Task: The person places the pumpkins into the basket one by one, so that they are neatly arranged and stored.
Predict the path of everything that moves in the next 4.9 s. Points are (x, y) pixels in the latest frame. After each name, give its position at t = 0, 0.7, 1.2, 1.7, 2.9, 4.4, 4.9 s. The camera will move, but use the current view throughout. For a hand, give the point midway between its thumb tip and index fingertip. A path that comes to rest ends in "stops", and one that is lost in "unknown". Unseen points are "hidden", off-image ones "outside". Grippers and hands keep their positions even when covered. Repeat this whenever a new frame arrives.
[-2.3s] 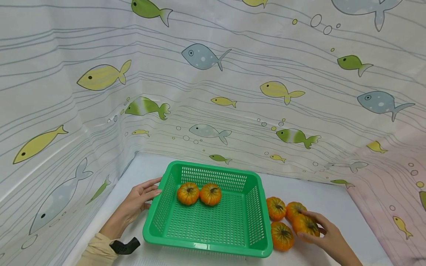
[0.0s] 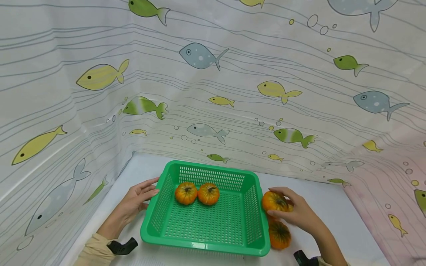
small orange pumpkin: (274, 203) (262, 196) (255, 194) (248, 193) (233, 193) (231, 198) (230, 199)
right hand: (265, 200) (253, 195) (245, 192) (239, 191) (223, 193) (220, 200) (220, 198)

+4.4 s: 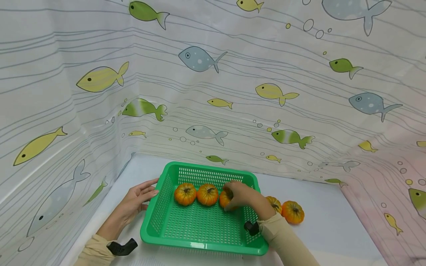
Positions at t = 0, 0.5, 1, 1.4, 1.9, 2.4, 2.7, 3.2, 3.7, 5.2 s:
right hand: (219, 201) (219, 198) (228, 192) (239, 191) (258, 194) (275, 199) (281, 205) (286, 208) (287, 209) (292, 202)

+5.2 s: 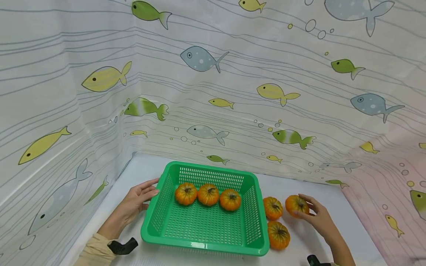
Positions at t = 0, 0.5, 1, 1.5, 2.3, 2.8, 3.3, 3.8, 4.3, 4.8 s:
small orange pumpkin: (297, 206) (292, 200) (283, 197) (273, 196) (259, 194) (252, 194) (243, 194) (239, 194) (227, 195) (218, 199)
right hand: (293, 203) (287, 196) (278, 194) (269, 193) (255, 192) (246, 193) (236, 194) (232, 193) (220, 195) (209, 199)

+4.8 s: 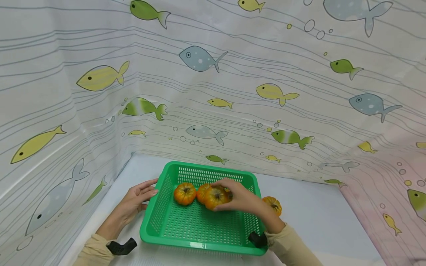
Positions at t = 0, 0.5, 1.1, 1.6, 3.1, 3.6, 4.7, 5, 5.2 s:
small orange pumpkin: (217, 199) (205, 206) (192, 215) (186, 218) (183, 217) stops
right hand: (208, 199) (196, 207) (183, 216) (180, 216) (179, 215) (179, 212) (208, 191) (225, 190) (233, 191)

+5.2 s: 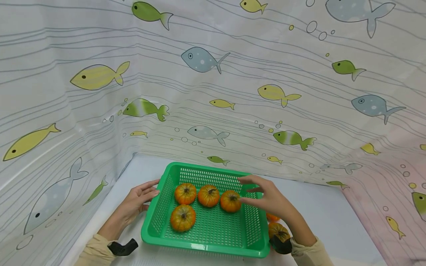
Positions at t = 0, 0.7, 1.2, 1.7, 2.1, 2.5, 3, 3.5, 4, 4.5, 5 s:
small orange pumpkin: (279, 236) (279, 236) (279, 236) (279, 237) (279, 237) (279, 237) (280, 234) (280, 231) (282, 225) (283, 217) (277, 209)
right hand: (234, 192) (265, 200) (271, 220) (271, 233) (271, 234) (271, 234) (272, 230) (273, 226) (276, 220) (278, 214) (272, 206)

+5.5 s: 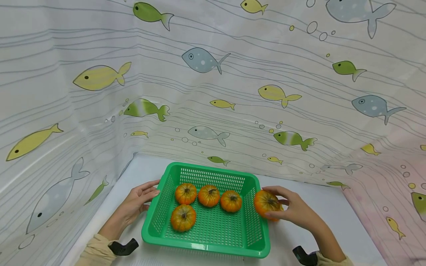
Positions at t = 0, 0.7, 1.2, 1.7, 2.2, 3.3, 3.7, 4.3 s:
small orange pumpkin: (267, 204) (250, 204) (239, 206) (228, 208) (218, 212) (207, 222) stops
right hand: (261, 202) (243, 202) (231, 205) (219, 209) (209, 214) (199, 222) (199, 220) (201, 219)

